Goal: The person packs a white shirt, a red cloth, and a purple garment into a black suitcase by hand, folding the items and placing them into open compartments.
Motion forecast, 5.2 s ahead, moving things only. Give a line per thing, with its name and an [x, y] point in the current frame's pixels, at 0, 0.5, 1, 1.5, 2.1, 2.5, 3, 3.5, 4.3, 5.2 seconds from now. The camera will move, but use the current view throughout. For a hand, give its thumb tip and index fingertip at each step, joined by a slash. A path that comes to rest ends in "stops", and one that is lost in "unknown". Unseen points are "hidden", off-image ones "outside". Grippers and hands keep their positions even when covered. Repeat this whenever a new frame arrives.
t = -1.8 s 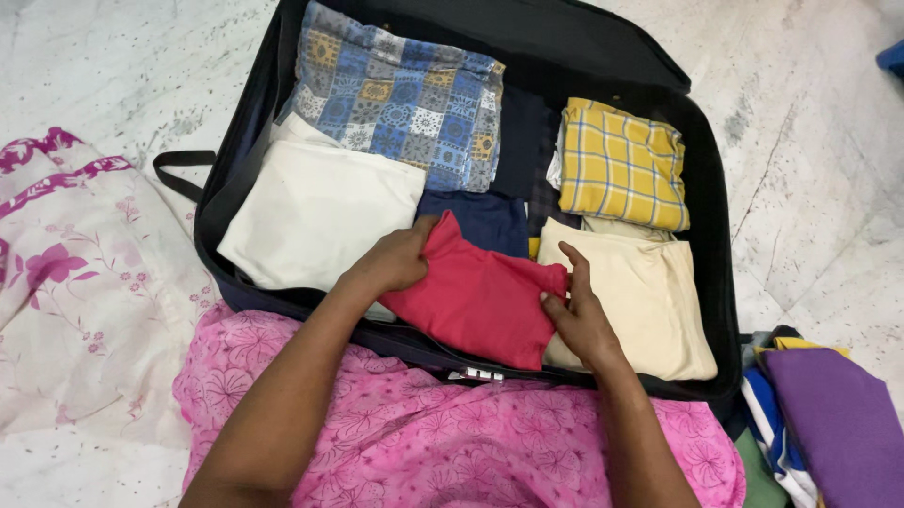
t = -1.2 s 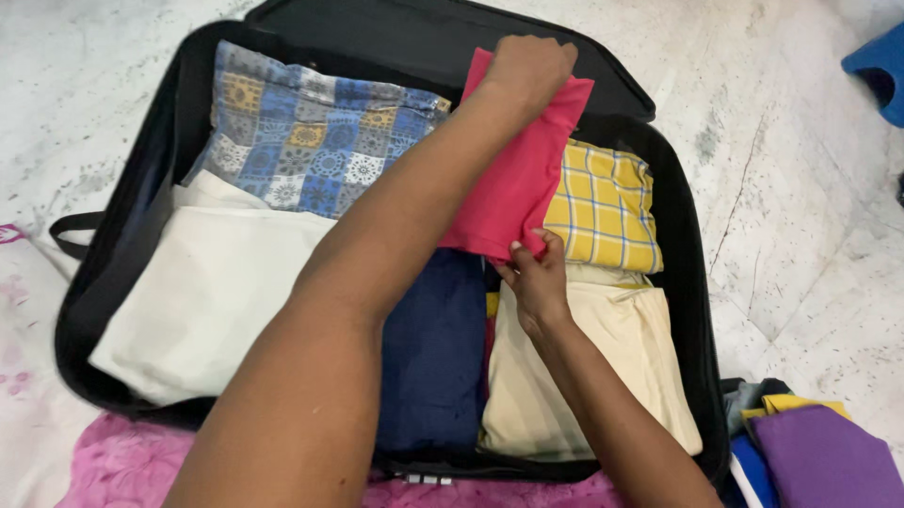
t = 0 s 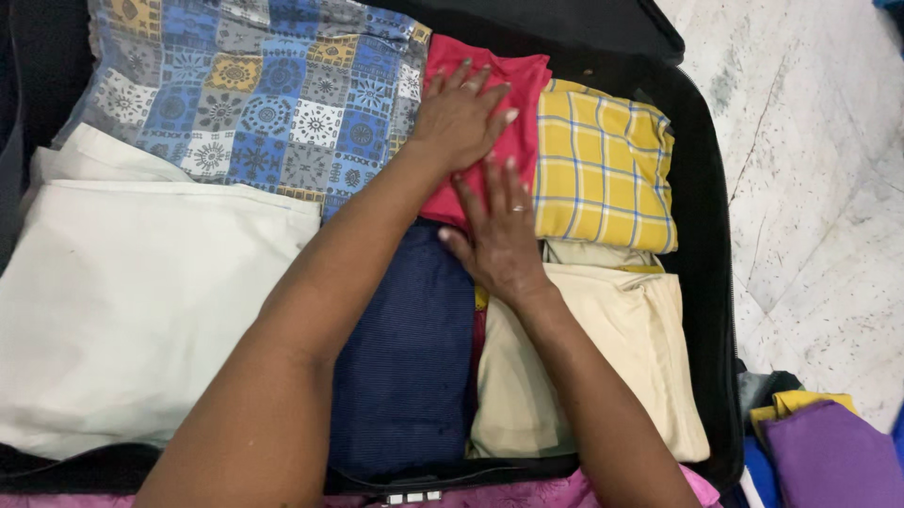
purple buttoned vest: [836, 457] [836, 457] [836, 457] [836, 457] [836, 457] [842, 483] [833, 430] [796, 376] [467, 354] [463, 298]
left hand: [511, 118]/[502, 82] [502, 142]/[492, 81] [501, 148]/[487, 86] [503, 166]/[501, 104] [450, 306]/[448, 249] [481, 507]/[497, 415] [482, 490]/[501, 407] [475, 406]/[517, 342] [463, 363]/[498, 324] [364, 251]/[406, 262]
right hand: [447, 225]/[469, 171] [501, 103]/[521, 70] [565, 95]/[574, 80] [527, 168]/[550, 124] [558, 326]/[568, 282] [756, 424]/[805, 419] [838, 407]/[838, 411] outside [478, 375]/[500, 303] [568, 283]/[555, 270]

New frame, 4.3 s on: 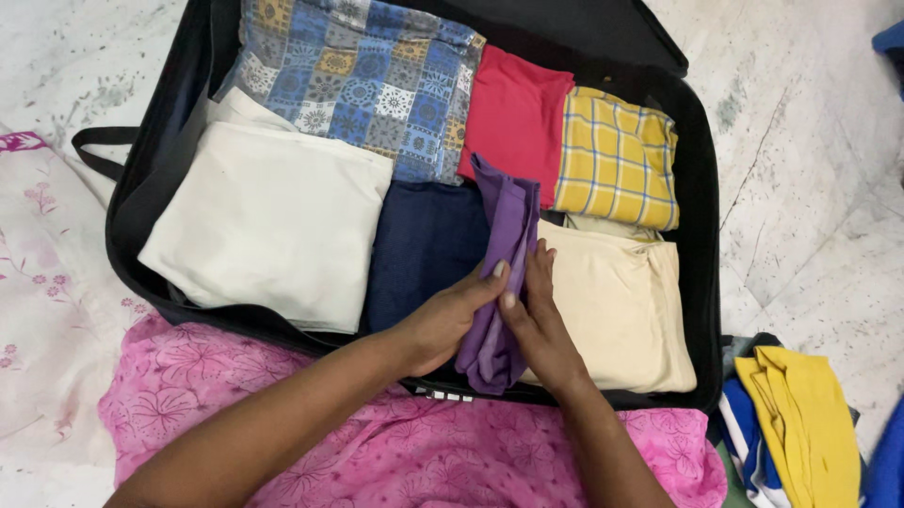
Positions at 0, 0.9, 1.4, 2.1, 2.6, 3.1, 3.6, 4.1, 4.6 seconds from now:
purple buttoned vest: [501, 268] [497, 245] [495, 234] [465, 275] [521, 264] [558, 276] [457, 251] [473, 234] [473, 251]
left hand: [499, 265]/[527, 254] [423, 191]/[453, 210] [523, 250]/[503, 215] [440, 293]/[442, 208] [470, 313]/[492, 201] [471, 254]/[496, 250] [394, 218]/[468, 218] [361, 201]/[446, 194] [403, 209]/[416, 208]
right hand: [507, 296]/[529, 246] [587, 251]/[577, 244] [527, 270]/[568, 208] [511, 282]/[533, 240] [578, 279]/[515, 261] [550, 307]/[573, 252] [580, 305]/[592, 270] [577, 272]/[563, 239] [494, 326]/[503, 257]

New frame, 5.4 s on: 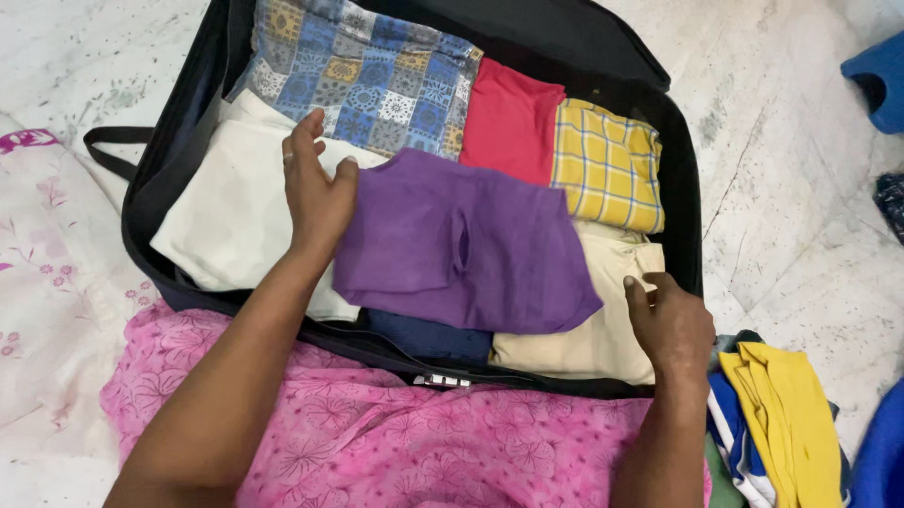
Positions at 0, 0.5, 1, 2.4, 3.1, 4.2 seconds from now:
purple buttoned vest: [463, 243] [472, 249] [406, 237] [437, 333] outside [469, 340]
left hand: [351, 164]/[320, 108] [466, 310]/[468, 287] [190, 148]/[105, 87] [216, 339]/[234, 310] [223, 9]/outside [293, 425]/[298, 397]
right hand: [630, 276]/[647, 272] [542, 298]/[552, 267] [535, 285]/[539, 265] outside/[569, 499] outside [705, 435]/[706, 422]

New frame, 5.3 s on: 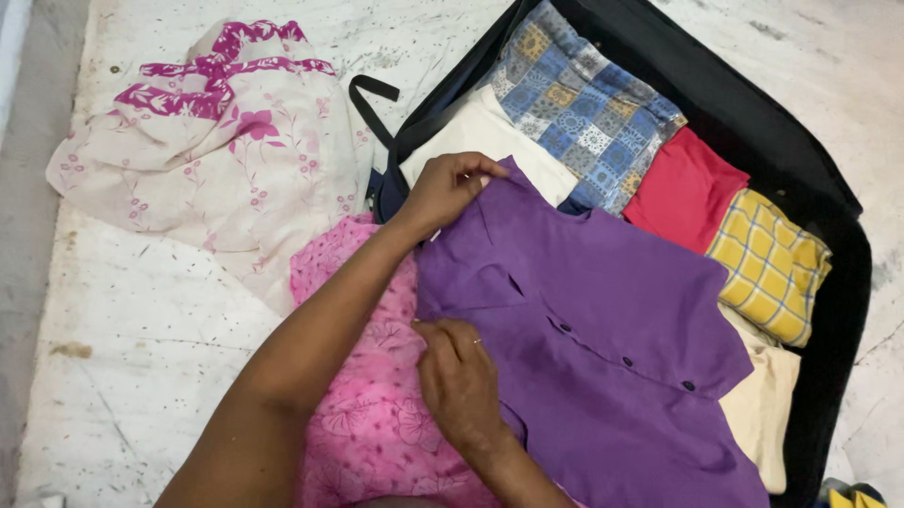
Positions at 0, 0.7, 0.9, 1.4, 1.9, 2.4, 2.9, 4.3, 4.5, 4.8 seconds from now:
purple buttoned vest: [593, 332] [726, 424] [757, 456] [744, 409] [695, 389] [703, 381] [597, 302] [506, 228] [648, 162] [718, 240]
left hand: [487, 182]/[505, 173] [590, 303]/[589, 293] [638, 315]/[622, 311] [672, 245]/[670, 249] [596, 299]/[635, 305] [571, 254]/[580, 239] [509, 146]/[502, 133] [384, 105]/[379, 94] [459, 103]/[437, 75] [523, 193]/[546, 183]
right hand: [430, 350]/[421, 323] [597, 355]/[628, 323] [613, 398]/[656, 362] [690, 382]/[710, 372] [635, 401]/[627, 397] [586, 383]/[634, 339] [575, 479]/[612, 426] [637, 251]/[645, 238] [901, 303]/outside [869, 420]/[881, 401]

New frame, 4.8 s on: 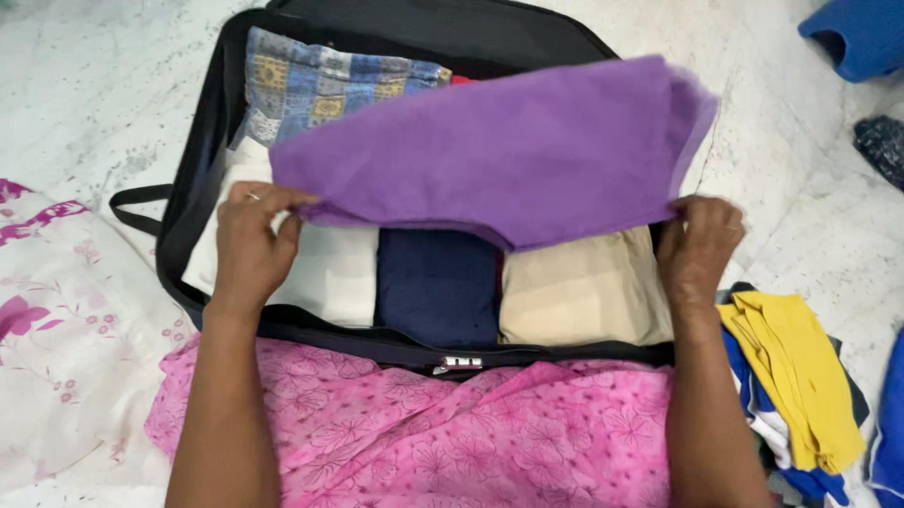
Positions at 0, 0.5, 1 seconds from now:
purple buttoned vest: [494, 155] [494, 234] [484, 252]
left hand: [300, 212]/[314, 191] [322, 255]/[331, 241] [321, 275]/[320, 265]
right hand: [677, 227]/[676, 209] [643, 277]/[644, 275] [552, 251]/[556, 216]

